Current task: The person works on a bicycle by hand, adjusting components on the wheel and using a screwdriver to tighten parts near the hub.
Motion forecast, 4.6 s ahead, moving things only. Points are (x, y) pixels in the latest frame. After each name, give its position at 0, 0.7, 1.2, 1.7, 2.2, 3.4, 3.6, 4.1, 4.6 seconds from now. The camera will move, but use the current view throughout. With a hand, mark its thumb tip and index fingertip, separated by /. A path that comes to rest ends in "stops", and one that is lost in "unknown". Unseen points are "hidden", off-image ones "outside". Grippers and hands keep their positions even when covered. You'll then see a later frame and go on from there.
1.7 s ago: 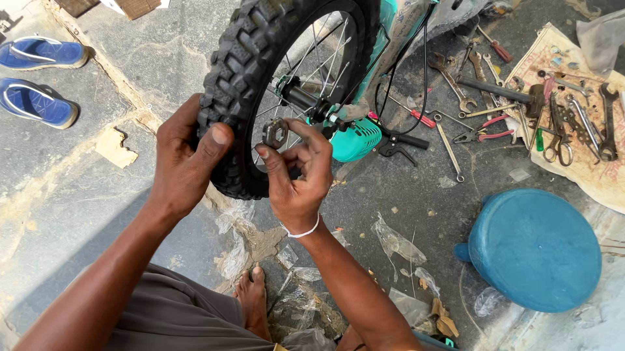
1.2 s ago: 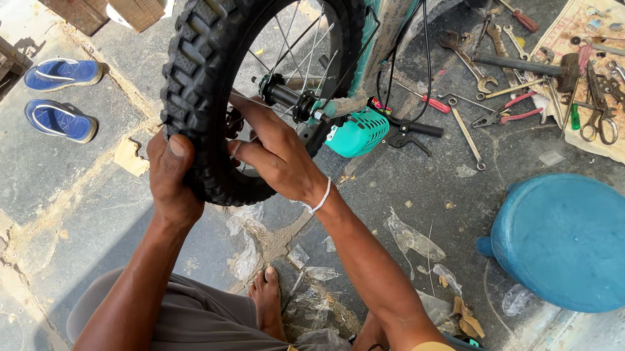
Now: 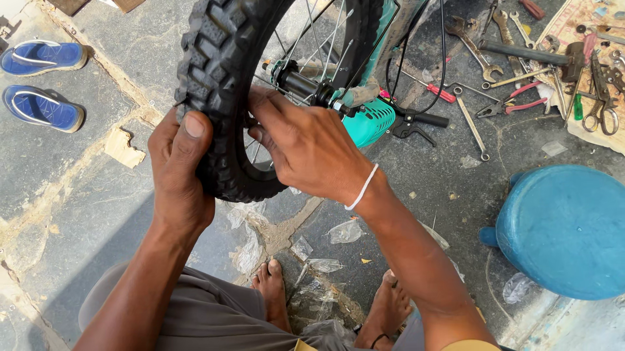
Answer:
round metal spoke wrench: (250, 121) (254, 114) (266, 117) (259, 111) (256, 116) (257, 118) (284, 110) (262, 114) (256, 117)
left hand: (190, 121)/(219, 108) (195, 115)/(211, 136) (205, 118)/(220, 143) (198, 122)/(224, 125) (194, 125)/(228, 134) (195, 117)/(221, 125) (178, 142)/(180, 91) (198, 128)/(210, 104) (192, 131)/(211, 110)
right hand: (266, 133)/(254, 95) (275, 126)/(264, 98) (285, 124)/(278, 99) (263, 117)/(261, 90) (267, 127)/(265, 99) (271, 125)/(266, 103) (300, 109)/(284, 83) (264, 132)/(276, 106) (246, 127)/(246, 96)

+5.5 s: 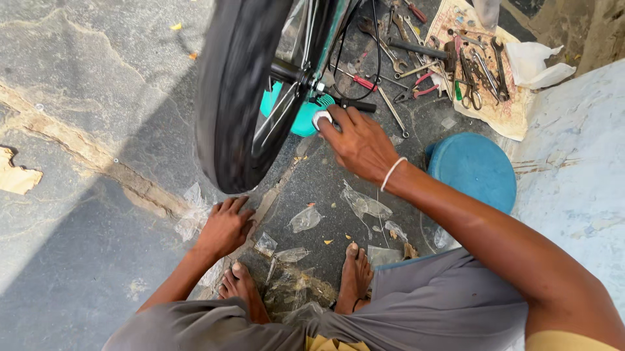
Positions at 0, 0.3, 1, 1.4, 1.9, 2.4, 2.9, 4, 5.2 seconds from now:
bicycle wheel with black knobby tire: (264, 73) (272, 84) (268, 88) (270, 91) (256, 68) (233, 62) (246, 57) (252, 64) (262, 69)
round metal spoke wrench: (321, 120) (312, 104) (310, 106) (310, 108) (320, 84) (225, 106) (206, 101) (213, 113) (221, 98)
left hand: (250, 224)/(253, 209) (237, 205)/(233, 195) (266, 199)/(227, 148) (275, 188)/(256, 167) (211, 117)/(197, 110) (141, 125)/(146, 100) (178, 118)/(177, 88) (194, 113)/(186, 97) (205, 97)/(184, 75)
right hand: (333, 135)/(323, 118) (322, 116)/(311, 101) (319, 119)/(308, 104) (322, 121)/(310, 106) (308, 112)/(335, 79) (224, 120)/(234, 90) (208, 124)/(191, 77) (227, 124)/(211, 83) (224, 93)/(224, 73)

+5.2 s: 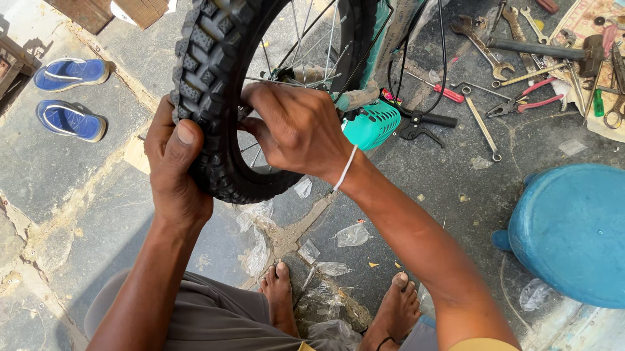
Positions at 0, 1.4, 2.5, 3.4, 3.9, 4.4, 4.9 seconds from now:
bicycle wheel with black knobby tire: (275, 86) (270, 83) (234, 97) (258, 98) (328, 77) (320, 86) (289, 96)
round metal spoke wrench: (243, 114) (250, 114) (237, 112) (296, 134) (338, 104) (344, 106) (344, 105)
left hand: (185, 127)/(206, 95) (167, 128)/(203, 112) (189, 106)/(196, 96) (250, 200)/(237, 139) (279, 210)/(279, 196) (276, 202)/(278, 188) (274, 204)/(253, 145)
right hand: (250, 108)/(243, 90) (246, 130)/(260, 100) (231, 124)/(240, 98) (290, 150)/(311, 136) (354, 125)/(334, 103) (358, 124)/(337, 105) (359, 123)/(341, 105)

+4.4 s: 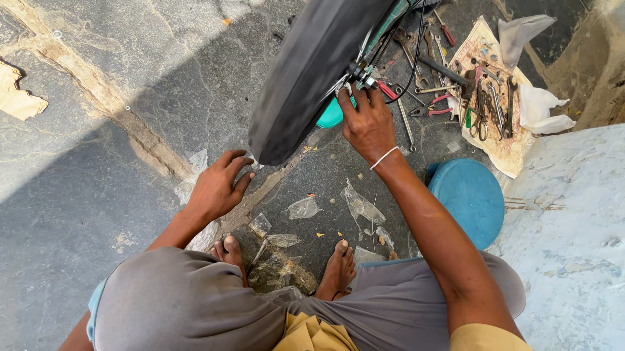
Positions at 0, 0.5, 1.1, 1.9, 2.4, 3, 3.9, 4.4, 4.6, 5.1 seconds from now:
bicycle wheel with black knobby tire: (317, 66) (317, 68) (323, 59) (330, 52) (311, 56) (326, 55) (315, 50) (337, 32) (332, 28) (324, 31)
round metal spoke wrench: (345, 90) (344, 89) (346, 87) (343, 87) (343, 87) (342, 88) (334, 105) (325, 64) (309, 48) (288, 63)
left hand: (252, 176)/(250, 162) (280, 173)/(255, 110) (294, 174)/(269, 115) (317, 94)/(286, 42) (289, 173)/(274, 129) (284, 132)/(254, 64) (264, 149)/(258, 113) (289, 37)/(261, 38) (286, 44)/(253, 17) (281, 64)/(252, 47)
right hand: (350, 108)/(343, 87) (351, 107)/(344, 89) (352, 106)/(346, 87) (353, 110)/(345, 86) (350, 106)/(344, 84) (349, 106)/(343, 85) (331, 111)/(339, 98) (315, 75)/(331, 53) (301, 63)/(318, 33) (282, 85)/(279, 43)

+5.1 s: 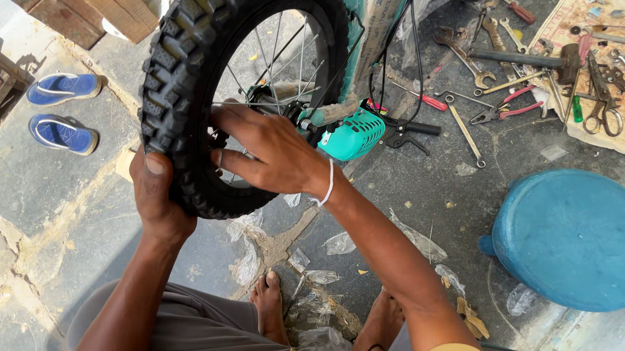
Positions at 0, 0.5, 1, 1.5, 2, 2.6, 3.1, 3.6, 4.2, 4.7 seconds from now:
bicycle wheel with black knobby tire: (246, 99) (259, 103) (251, 105) (249, 104) (212, 127) (299, 111) (285, 117) (306, 117) (287, 123) (204, 144)
round metal spoke wrench: (217, 138) (227, 139) (224, 138) (220, 137) (225, 118) (340, 148) (353, 159) (351, 161) (353, 160) (262, 192)
left hand: (149, 162)/(188, 132) (167, 161)/(201, 137) (160, 162)/(192, 125) (159, 159)/(192, 143) (161, 132)/(183, 114) (228, 190)/(233, 185) (220, 203)/(225, 199) (252, 226)/(257, 214) (264, 222)/(252, 197) (180, 224)/(190, 193)
right hand: (212, 159)/(203, 125) (228, 154)/(232, 133) (229, 161)/(215, 122) (228, 126)/(229, 120) (215, 137)/(231, 116) (326, 151)/(352, 167) (347, 137)/(351, 144) (346, 135)/(349, 141) (353, 136)/(351, 143) (256, 211)/(266, 192)

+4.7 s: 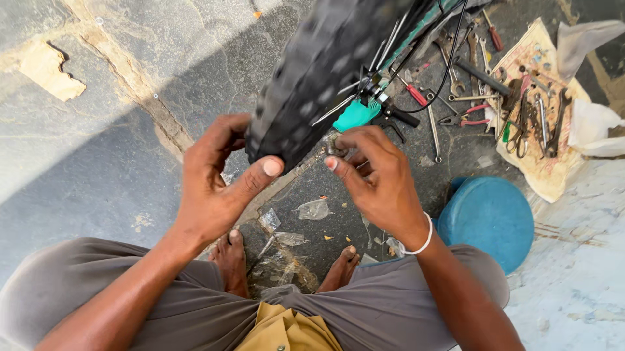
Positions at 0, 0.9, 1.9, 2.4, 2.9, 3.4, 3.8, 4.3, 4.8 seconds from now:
bicycle wheel with black knobby tire: (327, 73) (360, 64) (339, 63) (312, 59) (413, 54) (410, 54) (405, 52) (402, 48) (366, 49)
round metal spoke wrench: (337, 145) (318, 115) (391, 79) (513, 82) (463, 148) (426, 145) (413, 149) (400, 152) (470, 10)
left hand: (281, 166)/(264, 127) (292, 138)/(286, 107) (312, 84)/(267, 69) (286, 80)/(286, 72) (365, 46)/(367, 33) (366, 44)/(365, 34) (368, 37)/(360, 36) (366, 36)/(356, 38) (358, 41)/(350, 41)
right hand: (329, 165)/(338, 146) (307, 128)/(336, 95) (390, 96)/(392, 86) (508, 106)/(513, 106) (457, 152)/(469, 153) (417, 152)/(430, 149) (403, 158)/(418, 154) (389, 163)/(404, 156) (448, 47)/(455, 47)

